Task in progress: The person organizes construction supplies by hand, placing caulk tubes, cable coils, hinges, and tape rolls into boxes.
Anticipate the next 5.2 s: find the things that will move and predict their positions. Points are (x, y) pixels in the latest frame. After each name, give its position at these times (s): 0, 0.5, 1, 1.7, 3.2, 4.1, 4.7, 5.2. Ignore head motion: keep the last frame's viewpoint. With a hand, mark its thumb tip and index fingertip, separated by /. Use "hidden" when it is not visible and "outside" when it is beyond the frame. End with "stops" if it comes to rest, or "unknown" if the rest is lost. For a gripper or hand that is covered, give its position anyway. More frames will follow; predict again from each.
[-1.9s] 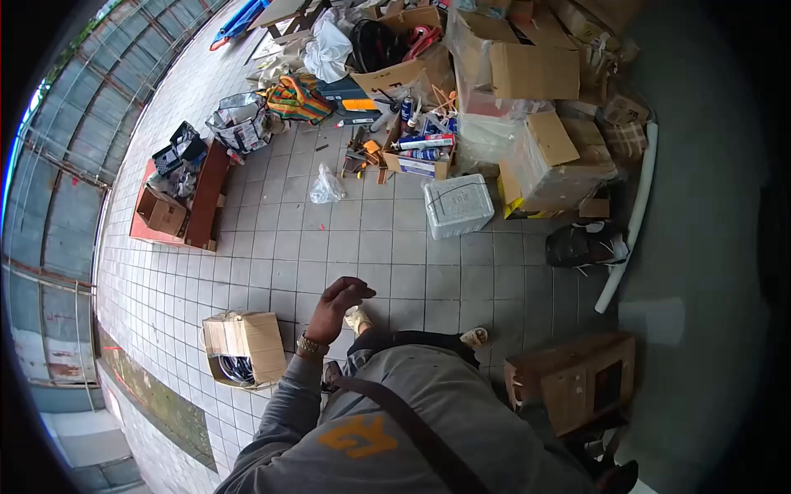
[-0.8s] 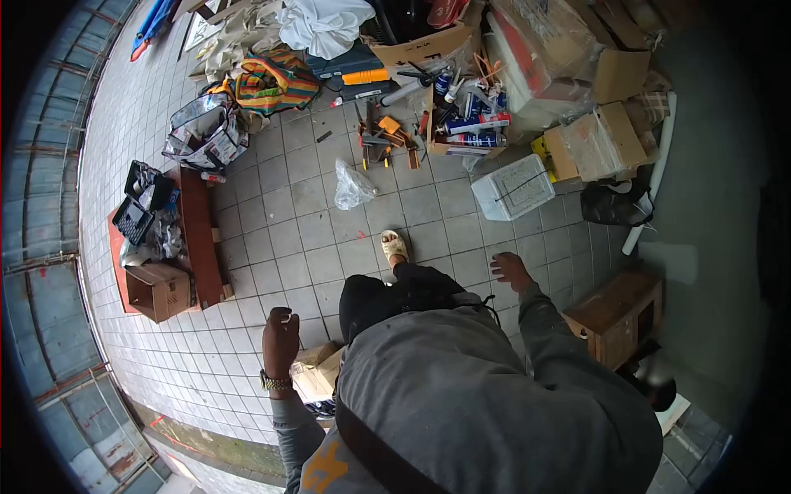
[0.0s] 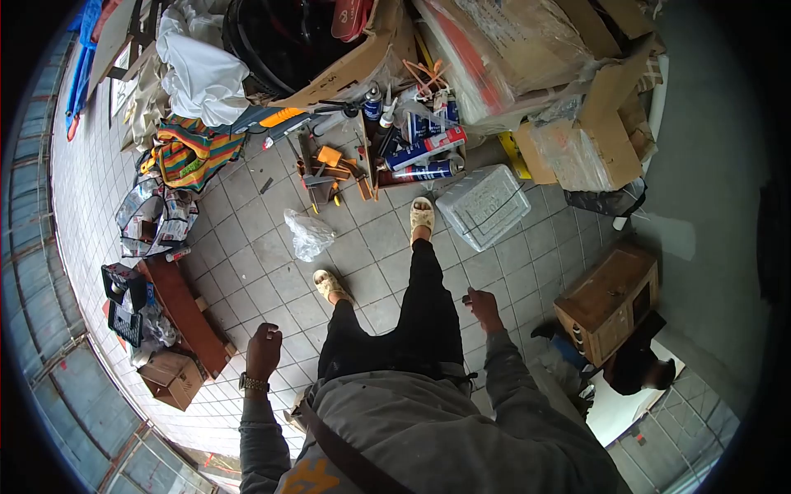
cardboard box of spray cans and caulk tubes: (412, 142) (412, 142) (414, 146) (399, 160) (359, 219) (414, 144) (411, 134) (411, 134)
left hand: (277, 333)/(274, 329) (367, 286)/(363, 285) (363, 162)/(346, 163) (346, 169)/(342, 167) (306, 235)/(303, 244) (373, 162)/(369, 169) (397, 231)/(398, 235) (305, 311)/(309, 311)
right hand: (470, 288)/(465, 298) (463, 135)/(470, 133) (467, 146)/(466, 150) (448, 170)/(453, 173) (411, 237)/(413, 233) (466, 144)/(469, 149) (449, 198)/(453, 190) (463, 258)/(465, 260)

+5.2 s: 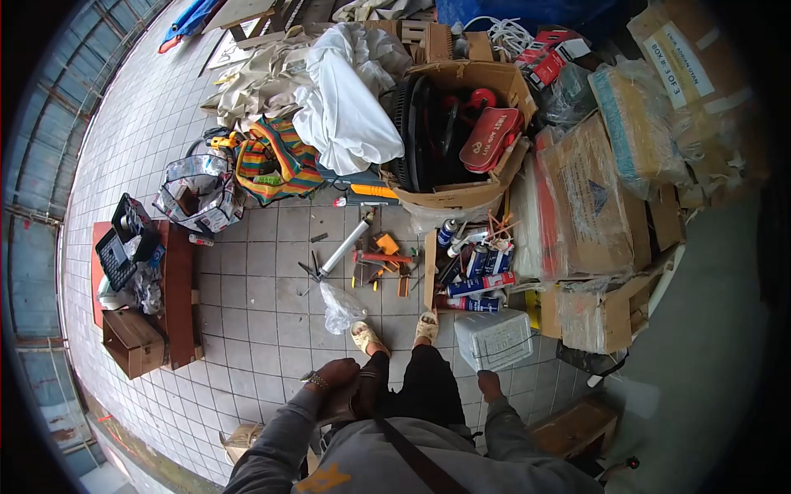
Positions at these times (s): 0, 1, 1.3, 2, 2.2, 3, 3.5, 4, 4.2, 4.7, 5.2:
left hand: (356, 374)/(356, 375) (278, 418)/(278, 413) (203, 383)/(209, 383) (167, 346)/(173, 353) (162, 324)/(167, 328) (164, 217)/(169, 220) (164, 173)/(167, 176) (154, 185)/(156, 188) (146, 146)/(149, 149) (186, 75)/(189, 78) (228, 21)/(229, 24)
right hand: (479, 376)/(479, 378) (444, 286)/(443, 289) (384, 308)/(389, 309) (310, 295)/(318, 299) (299, 274)/(303, 279) (305, 186)/(314, 193) (315, 231)/(318, 237) (293, 124)/(294, 135) (279, 115)/(279, 124) (288, 59)/(291, 60) (319, 44)/(318, 49)

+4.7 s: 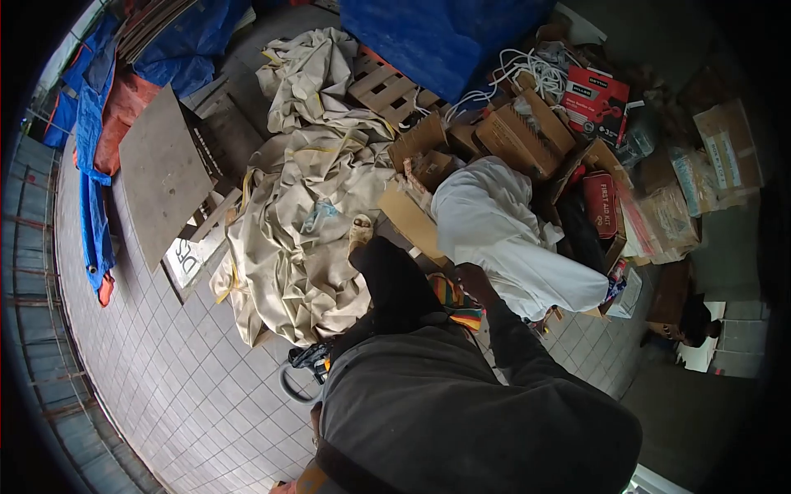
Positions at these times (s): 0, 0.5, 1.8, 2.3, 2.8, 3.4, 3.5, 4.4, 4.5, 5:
small brown cardboard box with flaps: (525, 137) (525, 137) (525, 137) (525, 137) (525, 137) (529, 134) (529, 133) (518, 161) (511, 154) (446, 134)
crumpled clear plastic bags: (525, 111) (525, 111) (525, 111) (525, 111) (525, 111) (525, 111) (525, 111) (525, 111) (526, 110) (470, 100)
left hand: (309, 390)/(313, 386) (247, 274)/(253, 277) (292, 55)/(286, 63) (320, 36)/(313, 44) (351, 33)/(350, 40) (406, 25)/(408, 27) (406, 24)/(408, 26) (396, 27)/(399, 30) (398, 28)/(400, 31) (449, 53)/(452, 56)
right hand: (455, 278)/(454, 275) (422, 217)/(422, 223) (373, 150)/(370, 157) (374, 145)/(370, 149) (447, 145)/(443, 147) (521, 102)/(528, 109) (521, 104)/(527, 113) (494, 142)/(492, 148) (488, 138)/(487, 139) (443, 147)/(459, 160)

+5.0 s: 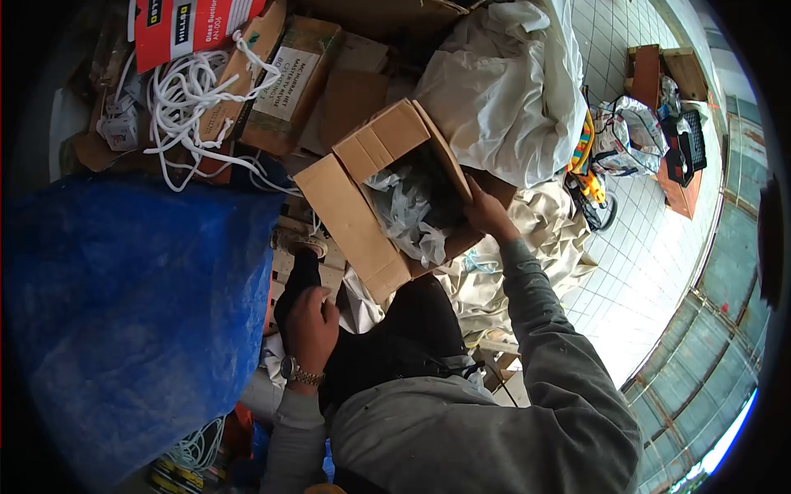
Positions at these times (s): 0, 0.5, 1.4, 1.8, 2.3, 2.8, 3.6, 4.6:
small brown cardboard box with flaps: (393, 198) (407, 190) stops
crumpled clear plastic bags: (408, 216) (428, 225) (314, 245) (373, 266) (434, 244) (412, 221) (428, 227) (424, 207)
white sausage tube of sealant with teal band: hidden hidden hidden hidden hidden hidden (547, 299) outside
left hand: (331, 305)/(328, 293) (422, 235)/(425, 207) (278, 285)/(276, 260) (344, 319)/(349, 301) (416, 285)/(422, 266) (381, 250)/(381, 235) (451, 266)/(437, 225) outside
right hand: (470, 208)/(470, 175) (469, 215)/(469, 200) (367, 264)/(366, 240) (443, 203)/(446, 204) (422, 211)/(425, 207) (424, 210)/(427, 204) (585, 374)/(552, 370) (574, 447)/(517, 445)

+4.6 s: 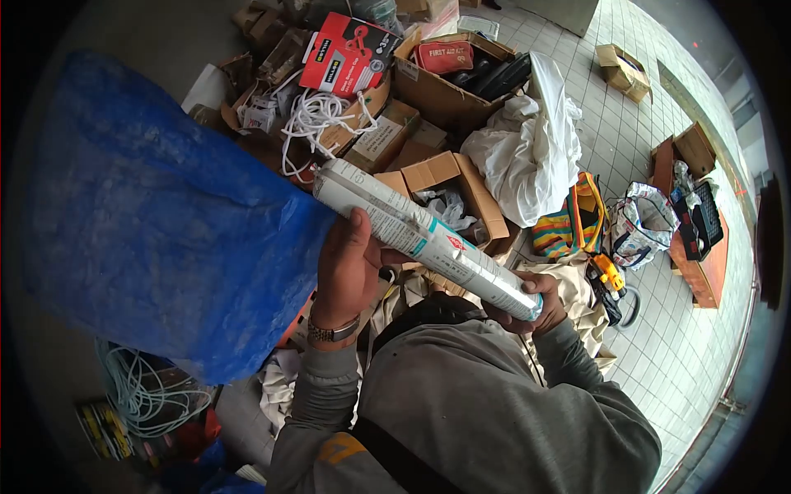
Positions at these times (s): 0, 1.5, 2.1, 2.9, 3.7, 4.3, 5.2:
white sausage tube of sealant with teal band: (426, 238) (686, 311) (704, 268) (699, 133) (703, 83) (709, 70) (718, 103)
left hand: (353, 211)/(387, 190) (592, 282)/(585, 276) (540, 260)/(534, 263) (575, 167)/(570, 166) (648, 72)/(645, 73) (710, 64)/(710, 68) (717, 95)/(714, 94)
right hand: (534, 280)/(475, 277) (671, 344)/(669, 339) (703, 272)/(699, 272) (701, 144)/(696, 137) (706, 91)/(702, 90) (710, 79)/(706, 77) (719, 103)/(715, 102)

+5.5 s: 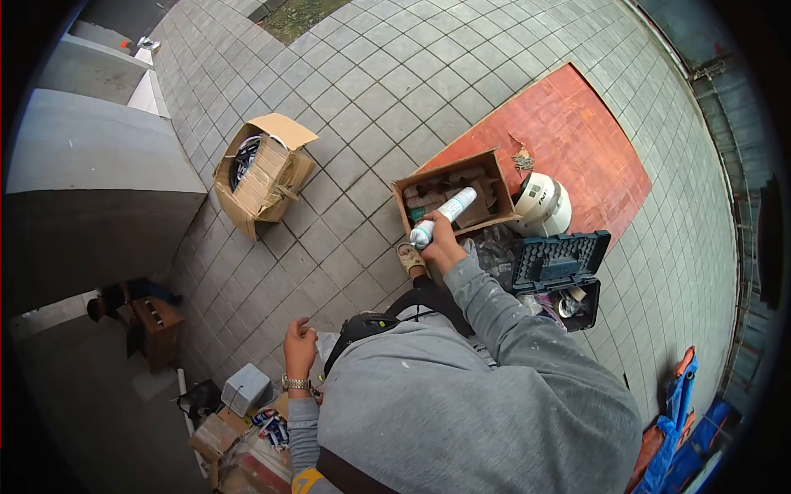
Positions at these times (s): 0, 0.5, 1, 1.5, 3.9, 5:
left hand: (313, 332)/(309, 322) (342, 406)/(339, 402) (411, 439)/(417, 435) (489, 414)/(491, 409) outside outside
right hand: (425, 215)/(425, 219) (446, 212)/(443, 219) (372, 265)/(367, 265) outside outside outside

